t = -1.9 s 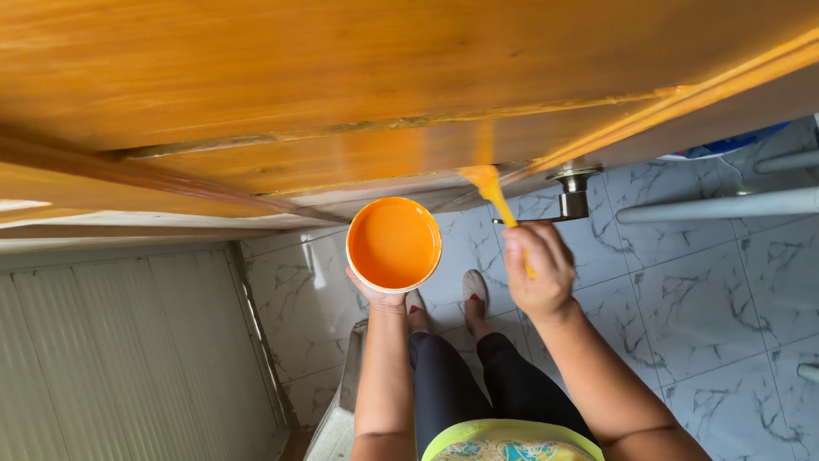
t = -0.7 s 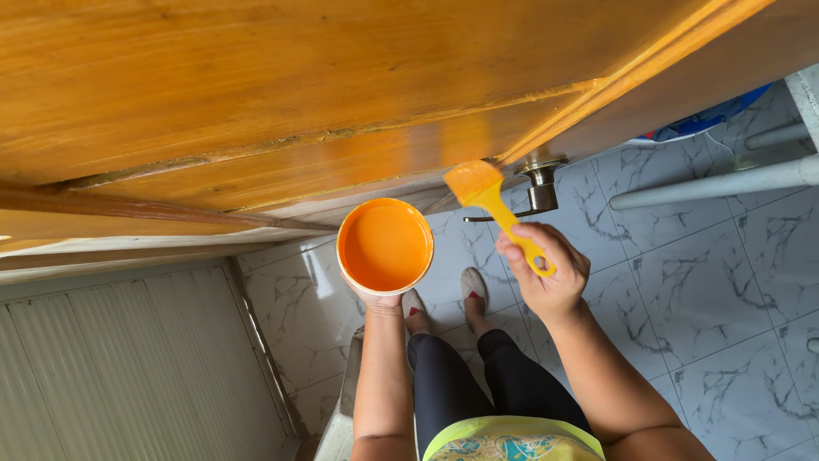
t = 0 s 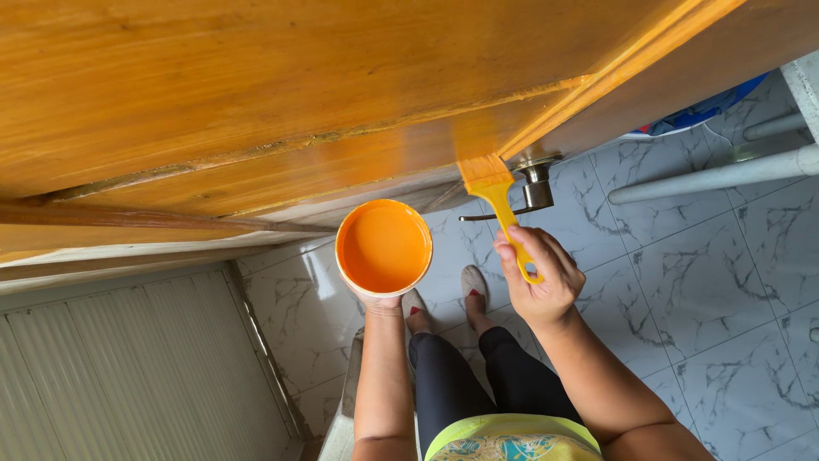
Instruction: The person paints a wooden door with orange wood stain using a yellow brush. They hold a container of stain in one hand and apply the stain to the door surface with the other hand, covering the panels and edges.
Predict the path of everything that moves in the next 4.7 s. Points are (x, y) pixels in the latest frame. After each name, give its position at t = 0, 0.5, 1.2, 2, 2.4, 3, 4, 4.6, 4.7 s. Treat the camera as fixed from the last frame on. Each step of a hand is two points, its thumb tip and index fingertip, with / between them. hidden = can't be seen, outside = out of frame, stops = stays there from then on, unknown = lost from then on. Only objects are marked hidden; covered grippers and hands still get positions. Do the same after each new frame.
tub of orange wood stain: (384, 248) (379, 251) (376, 254) (374, 259) (364, 276) (335, 285) (341, 281) (350, 284) (347, 288)
yellow paintbrush: (502, 209) (497, 223) (474, 226) (496, 209) (356, 280) (396, 264) (372, 246) (376, 290) (344, 285)
left hand: (342, 249)/(362, 221) (340, 250)/(358, 223) (336, 255)/(354, 229) (331, 269)/(349, 237) (323, 304)/(342, 251) (302, 322)/(312, 271) (306, 319)/(317, 267) (315, 322)/(325, 269) (314, 322)/(323, 271)
right hand: (505, 240)/(515, 227) (505, 253)/(511, 239) (492, 254)/(491, 243) (510, 233)/(510, 222) (378, 304)/(373, 298) (412, 286)/(409, 283) (387, 268)/(384, 268) (400, 318)/(395, 316) (373, 306)/(364, 306)

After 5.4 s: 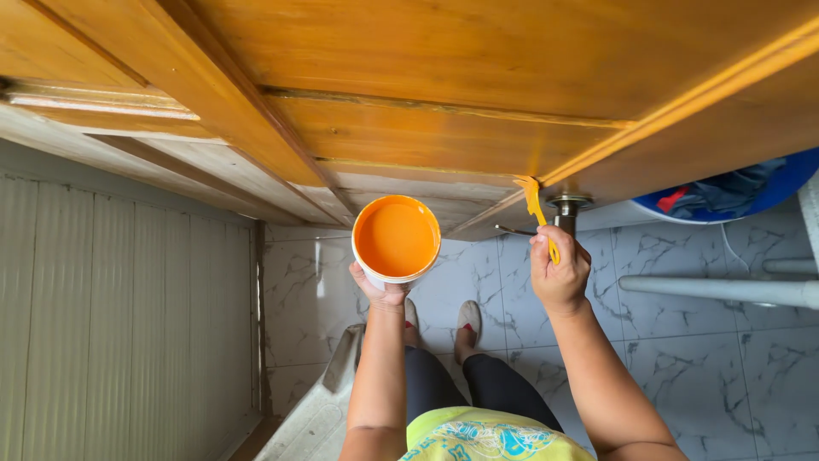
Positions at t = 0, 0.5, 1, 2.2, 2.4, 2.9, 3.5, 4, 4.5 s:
tub of orange wood stain: (397, 239) (447, 244) (419, 251) (270, 247) (272, 248) (254, 254) (245, 254) (252, 240) (246, 249)
yellow paintbrush: (539, 215) (593, 233) (545, 236) (327, 167) (342, 198) (333, 185) (332, 190) (334, 171) (334, 182)
left hand: (358, 260)/(377, 226) (402, 273)/(429, 227) (374, 288)/(391, 240) (219, 249)/(256, 214) (221, 249)/(259, 217) (205, 257)/(243, 225) (193, 257)/(239, 219) (200, 243)/(246, 206) (194, 249)/(242, 211)
right hand: (543, 234)/(543, 229) (620, 259)/(620, 249) (625, 275)/(590, 249) (356, 214)/(341, 189) (364, 231)/(350, 209) (358, 225)/(345, 201) (354, 224)/(341, 199) (359, 214)/(348, 190) (361, 230)/(352, 205)

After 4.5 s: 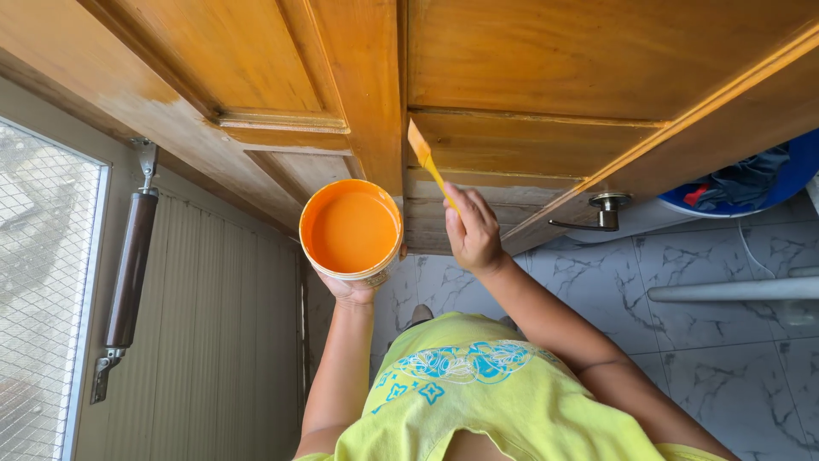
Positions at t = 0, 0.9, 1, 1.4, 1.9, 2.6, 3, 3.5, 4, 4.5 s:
tub of orange wood stain: (351, 232) (339, 232) (340, 232) (345, 232) (385, 232) (521, 228) (592, 234) (659, 232) (686, 208) (715, 179)
yellow paintbrush: (433, 169) (402, 187) (408, 193) (414, 151) (440, 157) (659, 217) (715, 213) (703, 190) (763, 150) (801, 112)
left hand: (307, 234)/(348, 199) (294, 235)/(336, 201) (294, 236)/(334, 202) (304, 231)/(343, 200) (354, 220)/(397, 196) (505, 200)/(543, 201) (586, 208)/(617, 212) (647, 200)/(680, 200) (671, 181)/(704, 182) (700, 151)/(734, 153)
right hand: (453, 210)/(451, 186) (422, 217)/(413, 195) (427, 222)/(419, 199) (437, 193)/(432, 168) (461, 197)/(459, 173) (664, 247)/(671, 231) (713, 241)/(725, 231) (698, 217)/(715, 194) (756, 182)/(780, 156) (796, 147)/outside

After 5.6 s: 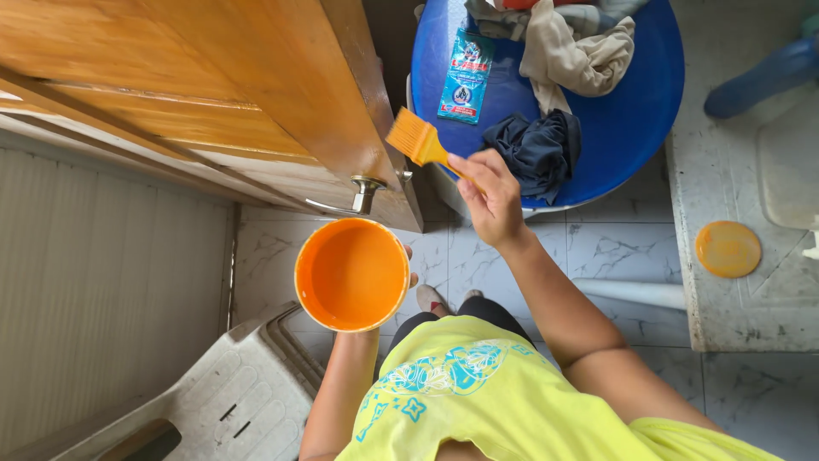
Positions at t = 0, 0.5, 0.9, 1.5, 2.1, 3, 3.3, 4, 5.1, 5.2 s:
tub of orange wood stain: (352, 274) (368, 244) (381, 242) (393, 256) (351, 241) (274, 211) (246, 174) (162, 136) (309, 252) (317, 254)
yellow paintbrush: (436, 154) (421, 153) (394, 142) (401, 155) outside (372, 77) hidden outside (392, 149) (395, 153)
left hand: (337, 254)/(374, 236) (340, 237)/(372, 205) (353, 250)/(374, 207) (358, 271)/(374, 223) (312, 290)/(322, 211) (254, 275)/(270, 184) (223, 243)/(237, 149) (143, 239)/(154, 98) (285, 277)/(305, 211) (293, 273)/(311, 212)
right hand: (465, 180)/(457, 162) (446, 164)/(430, 150) (421, 157)/(405, 139) (427, 170)/(410, 153) (380, 40)/outside (413, 99)/(384, 72) unknown

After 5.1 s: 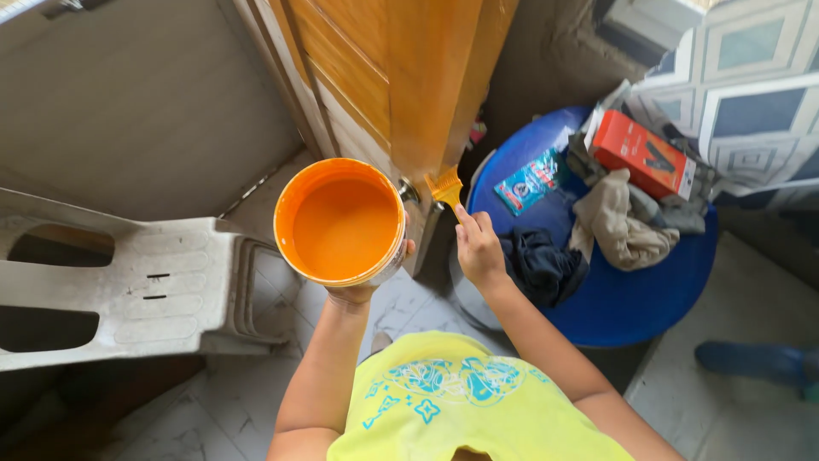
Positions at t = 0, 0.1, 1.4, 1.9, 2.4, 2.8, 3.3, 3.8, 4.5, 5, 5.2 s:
tub of orange wood stain: (342, 224) (345, 229) (343, 265) (288, 269) (204, 226) (190, 149) (204, 84) (205, 32) outside outside outside
yellow paintbrush: (452, 200) (452, 205) (454, 220) (387, 219) (306, 177) (271, 107) (260, 49) outside outside outside outside
left hand: (310, 227)/(364, 193) (317, 229)/(366, 197) (313, 264)/(344, 230) (245, 261)/(282, 231) (165, 221)/(202, 197) (157, 141)/(193, 119) (174, 71)/(200, 51) (172, 19)/(207, 10) outside outside outside
right hand: (459, 230)/(458, 208) (460, 233)/(458, 211) (469, 244)/(463, 225) (411, 235)/(398, 221) (324, 209)/(322, 195) (273, 150)/(281, 144) (271, 72)/(277, 69) (207, 24)/(217, 13) outside outside outside

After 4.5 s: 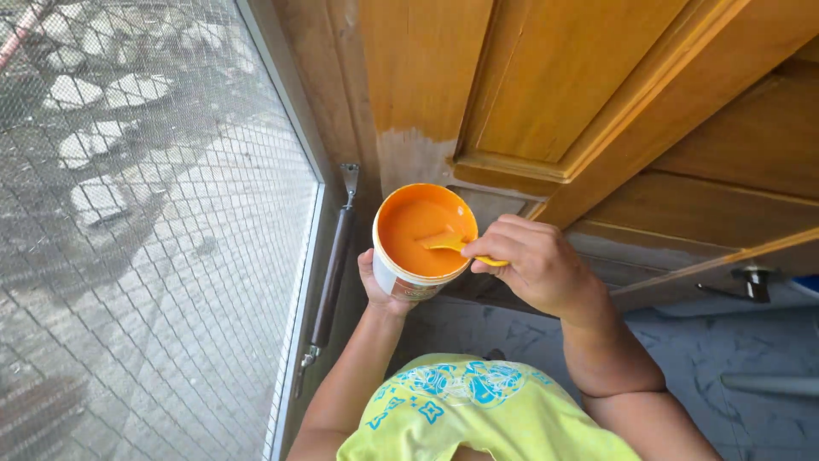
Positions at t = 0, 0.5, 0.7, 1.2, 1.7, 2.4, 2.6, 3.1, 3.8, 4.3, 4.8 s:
tub of orange wood stain: (422, 241) (415, 216) (412, 210) (414, 230) (416, 226) (415, 220) (416, 214) (416, 226) (441, 228) (533, 252) (674, 314)
yellow paintbrush: (462, 247) (453, 218) (448, 198) (444, 203) (440, 200) (456, 169) (450, 182) (449, 191) (477, 214) (728, 305) outside
left hand: (370, 248)/(409, 220) (367, 227)/(413, 198) (369, 216)/(408, 191) (378, 235)/(411, 214) (382, 231)/(414, 210) (381, 226)/(414, 204) (383, 220)/(415, 199) (386, 232)/(417, 210) (414, 236)/(442, 213) (533, 233)/(569, 245) (663, 280)/(698, 292)
right hand: (472, 266)/(473, 249) (465, 252)/(464, 231) (455, 236)/(451, 217) (435, 234)/(433, 215) (430, 231)/(429, 214) (448, 214)/(446, 195) (438, 217)/(436, 197) (432, 223)/(434, 205) (465, 251)/(467, 229) (749, 346)/(744, 339) outside

